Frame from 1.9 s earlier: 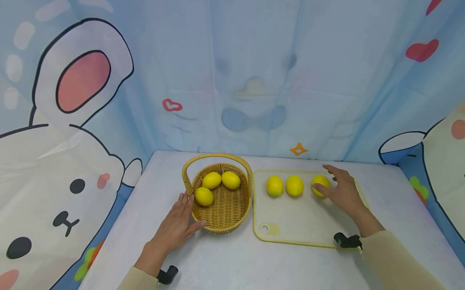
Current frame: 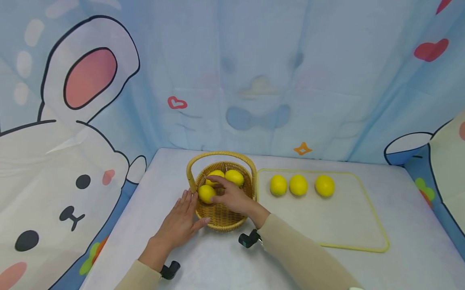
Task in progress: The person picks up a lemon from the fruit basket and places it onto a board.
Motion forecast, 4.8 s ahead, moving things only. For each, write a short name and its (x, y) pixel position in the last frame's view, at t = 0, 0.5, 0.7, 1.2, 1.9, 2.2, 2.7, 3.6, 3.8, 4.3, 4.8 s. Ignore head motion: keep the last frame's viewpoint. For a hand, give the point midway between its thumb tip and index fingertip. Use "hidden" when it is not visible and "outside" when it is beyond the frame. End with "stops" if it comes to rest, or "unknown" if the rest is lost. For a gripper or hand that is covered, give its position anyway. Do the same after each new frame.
yellow lemon: (207, 194) (206, 201) (206, 201) (207, 198) (217, 195) (227, 195) (248, 199) (282, 209) stops
right hand: (221, 187) (216, 194) (217, 194) (217, 195) (228, 191) (237, 192) (259, 197) (290, 204) (288, 205) stops

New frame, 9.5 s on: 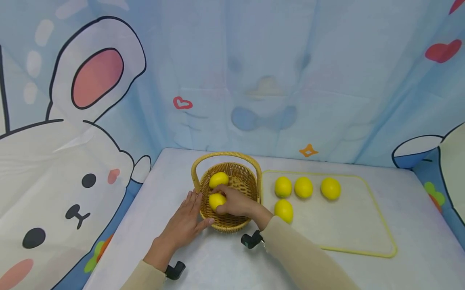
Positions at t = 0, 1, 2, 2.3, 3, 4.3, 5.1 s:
yellow lemon: (217, 202) (218, 193) (237, 194) (253, 193) (302, 192) (311, 214) (308, 212)
right hand: (228, 200) (228, 189) (246, 192) (263, 192) (311, 189) (315, 209) (316, 208)

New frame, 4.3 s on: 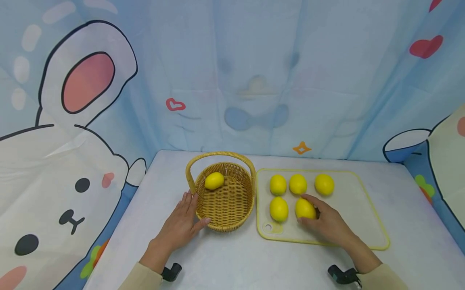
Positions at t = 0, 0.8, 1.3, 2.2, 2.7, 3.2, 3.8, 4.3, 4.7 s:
yellow lemon: (214, 181) (214, 181) (214, 181) (214, 181) (214, 181) (212, 182) (209, 196) (206, 202) (208, 195)
right hand: (309, 205) (310, 205) (311, 202) (241, 193) (225, 175) (223, 180) (224, 192) (213, 199) (218, 192)

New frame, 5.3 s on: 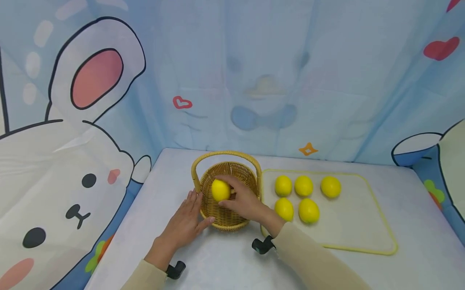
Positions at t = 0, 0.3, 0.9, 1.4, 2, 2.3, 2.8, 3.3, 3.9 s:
yellow lemon: (221, 190) (224, 190) (233, 192) (257, 195) (296, 192) (327, 194) (338, 209) stops
right hand: (231, 188) (235, 189) (243, 192) (266, 195) (306, 191) (335, 191) (346, 205) stops

